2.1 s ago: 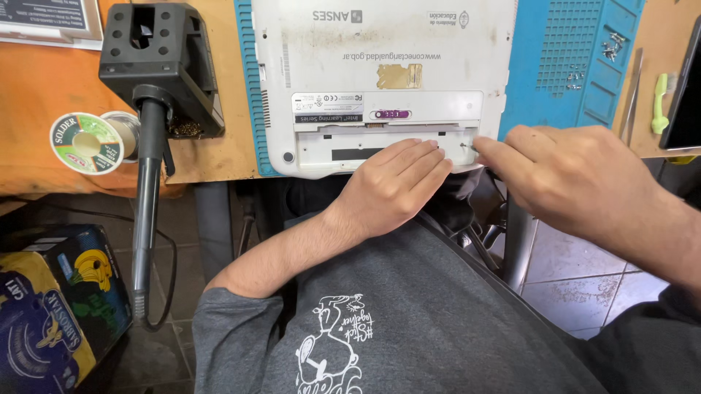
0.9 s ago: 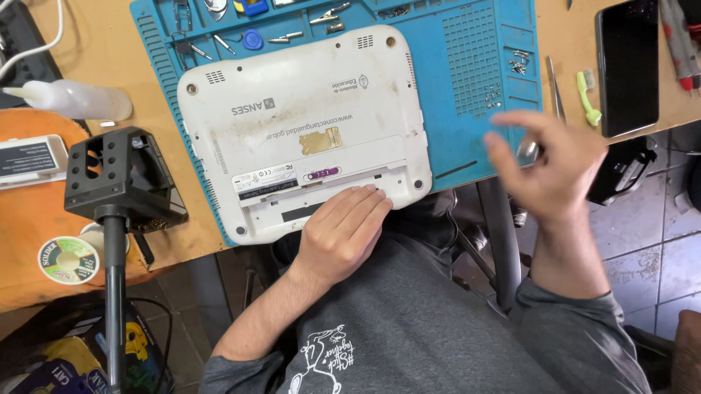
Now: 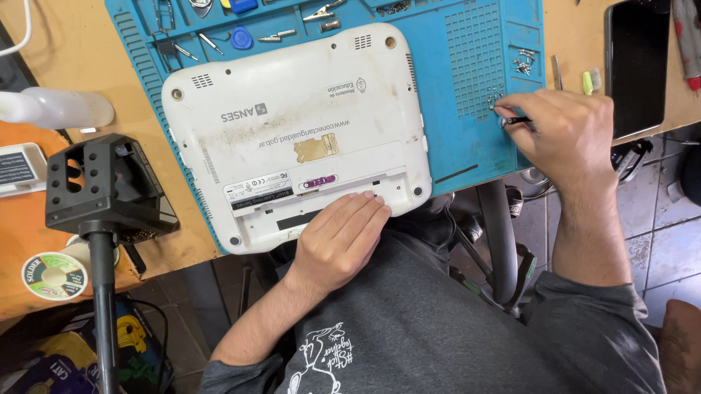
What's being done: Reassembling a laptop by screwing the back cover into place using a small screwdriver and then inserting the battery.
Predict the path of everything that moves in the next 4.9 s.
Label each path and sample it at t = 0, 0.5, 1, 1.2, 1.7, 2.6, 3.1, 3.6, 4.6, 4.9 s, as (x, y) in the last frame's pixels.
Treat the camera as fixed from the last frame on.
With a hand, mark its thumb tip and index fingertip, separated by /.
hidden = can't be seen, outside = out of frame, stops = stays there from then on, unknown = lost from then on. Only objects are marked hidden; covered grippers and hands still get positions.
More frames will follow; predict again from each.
small black precision screwdriver: (517, 120) (457, 250) (408, 290) (413, 291) (446, 215) (416, 229) (379, 219) (352, 213) stops
tiny silver screw: hidden hidden hidden hidden (348, 243) (348, 237) (340, 224) (333, 213) (338, 215) (341, 214)
left hand: (382, 215)/(386, 211) (393, 262)/(400, 245) (369, 257)/(374, 244) (358, 251)/(361, 243) (348, 243)/(345, 244) (347, 234)/(345, 234) (314, 230)/(310, 224) (321, 336)/(350, 314) outside outside
right hand: (516, 103)/(503, 110) (418, 228)/(430, 234) (384, 256)/(375, 252) (383, 271)/(370, 250) (439, 220)/(461, 198) (399, 244)/(470, 214) (373, 221)/(401, 223) (368, 214)/(365, 215) (360, 219)/(355, 213) (362, 215)/(369, 213)

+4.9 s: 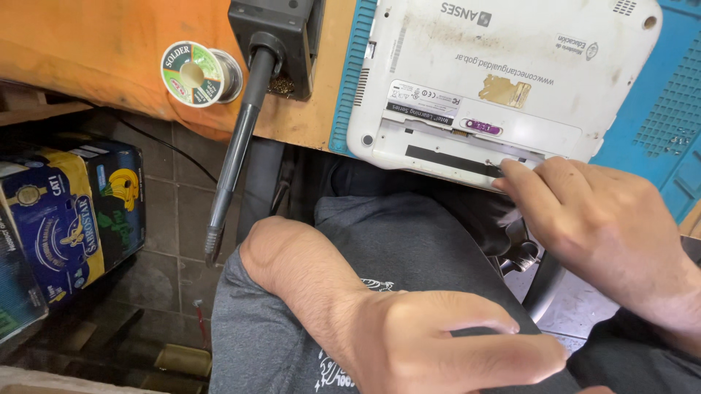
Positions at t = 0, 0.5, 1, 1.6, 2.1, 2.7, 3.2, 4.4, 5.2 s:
small black precision screwdriver: (496, 166) (521, 191) (552, 221) (682, 177) (650, 159) (507, 171) (470, 159) (484, 142) (446, 144)
left hand: (528, 372)/(517, 376) (449, 178)/(457, 181) (456, 160)/(467, 164) (455, 153)/(471, 159) (459, 155)/(470, 158) (373, 137)/(393, 140) (357, 144)/(374, 147) (428, 154)/(426, 142) (417, 148)/(421, 145)
right hand: (512, 173)/(523, 175) (535, 186)/(493, 166) (555, 195)/(527, 200) (679, 152)/(684, 147) (650, 145)/(659, 148) (473, 173)/(495, 163) (481, 134)/(449, 145) (477, 149)/(529, 131) (449, 157)/(453, 143)

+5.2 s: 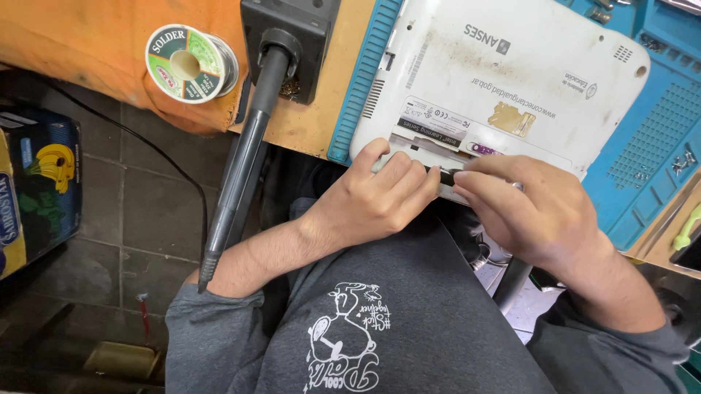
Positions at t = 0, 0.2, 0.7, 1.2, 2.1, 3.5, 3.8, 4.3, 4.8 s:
small black precision screwdriver: (458, 174) (459, 178) hidden hidden (576, 240) (570, 282) (503, 292) (499, 278) (561, 257)
left hand: (431, 176)/(432, 172) (428, 177)/(427, 171) (418, 179)/(410, 179) (419, 181)/(407, 186) (450, 190)/(447, 171) (511, 268)/(509, 252) (481, 253)/(485, 241) (446, 237)/(458, 230) (438, 229)/(440, 222)
right hand: (459, 187)/(466, 175) (476, 191)/(472, 189) (501, 177)/(456, 166) (456, 193)/(449, 161) (563, 216)/(549, 207) (567, 251)/(544, 255) (509, 245)/(493, 253) (456, 228)/(466, 237) (613, 279)/(525, 255)

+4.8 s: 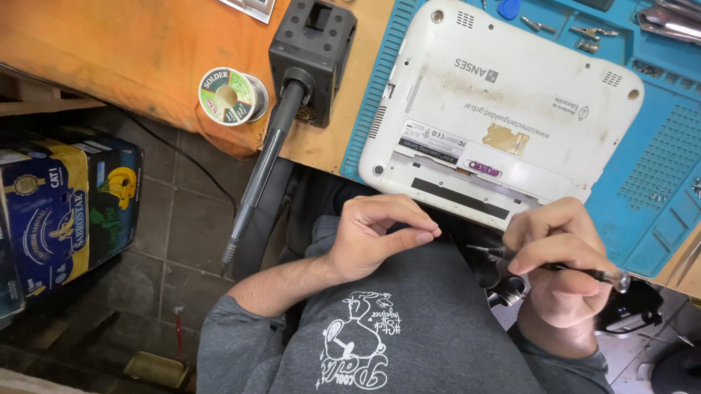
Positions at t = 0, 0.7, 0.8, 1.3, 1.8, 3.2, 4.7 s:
small black precision screwdriver: (545, 264) (514, 252) (513, 253) (510, 215) (507, 211) (403, 178) (388, 174)
tiny silver screw: (440, 232) (438, 231) (437, 230) (433, 211) (423, 205) (381, 170) (382, 174)
left hand: (432, 236)/(433, 229) (431, 236)/(433, 228) (430, 234)/(431, 226) (433, 214)/(427, 207) (440, 215)/(430, 194) (398, 196)/(375, 144) (398, 198)/(379, 148)
right hand: (589, 282)/(515, 263) (499, 260)/(561, 273) (494, 262)/(554, 273) (497, 217)/(573, 207) (495, 211)/(575, 199) (398, 188)/(415, 182) (412, 179)/(399, 168)

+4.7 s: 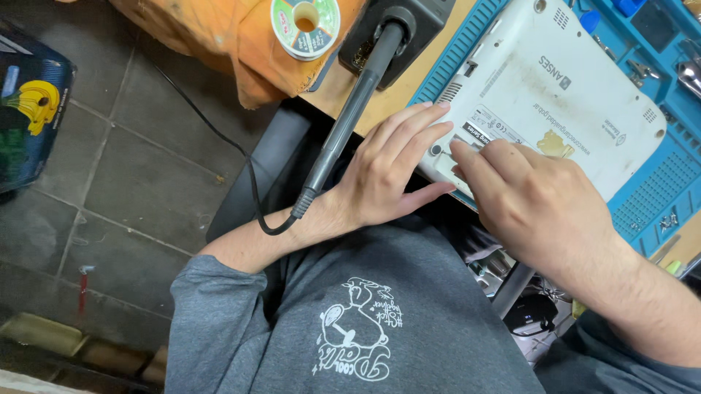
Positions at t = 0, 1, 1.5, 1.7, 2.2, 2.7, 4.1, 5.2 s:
small black precision screwdriver: (450, 154) (667, 269) (654, 290) (635, 269) (610, 253) (664, 237) outside (689, 108)
left hand: (458, 180)/(450, 125) (482, 189)/(482, 140) (513, 152)/(497, 106) (511, 151)/(493, 107) (507, 146)/(493, 107) (500, 145)/(490, 105) (492, 138)/(489, 109) (493, 137)/(490, 108)
right hand: (475, 164)/(465, 150) (696, 270)/outside (646, 258)/(648, 263) (622, 240)/(630, 246) (635, 226)/(620, 232) (657, 203)/(653, 213) outside (668, 121)/(655, 97)

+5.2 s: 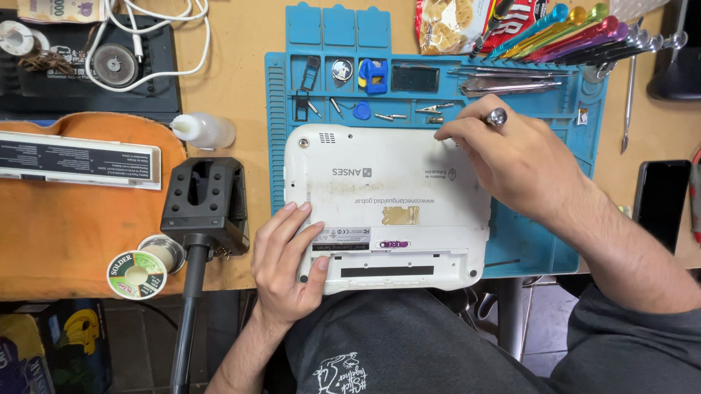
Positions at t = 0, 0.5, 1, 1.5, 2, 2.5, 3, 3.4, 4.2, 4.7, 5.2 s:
small black precision screwdriver: (480, 125) (476, 123) (462, 132) (440, 138) (447, 136) (446, 137) (444, 139) (441, 139) (559, 193) (548, 206) (556, 221)
right hand: (476, 139)/(447, 133) (463, 132)/(485, 114) (457, 146)/(456, 117) (489, 147)/(440, 120) (471, 141)/(459, 130) (442, 139)/(473, 136) (457, 153)/(436, 120) (480, 138)/(455, 133) (559, 192)/(552, 186) (553, 207)/(545, 202) (554, 196)/(557, 206)

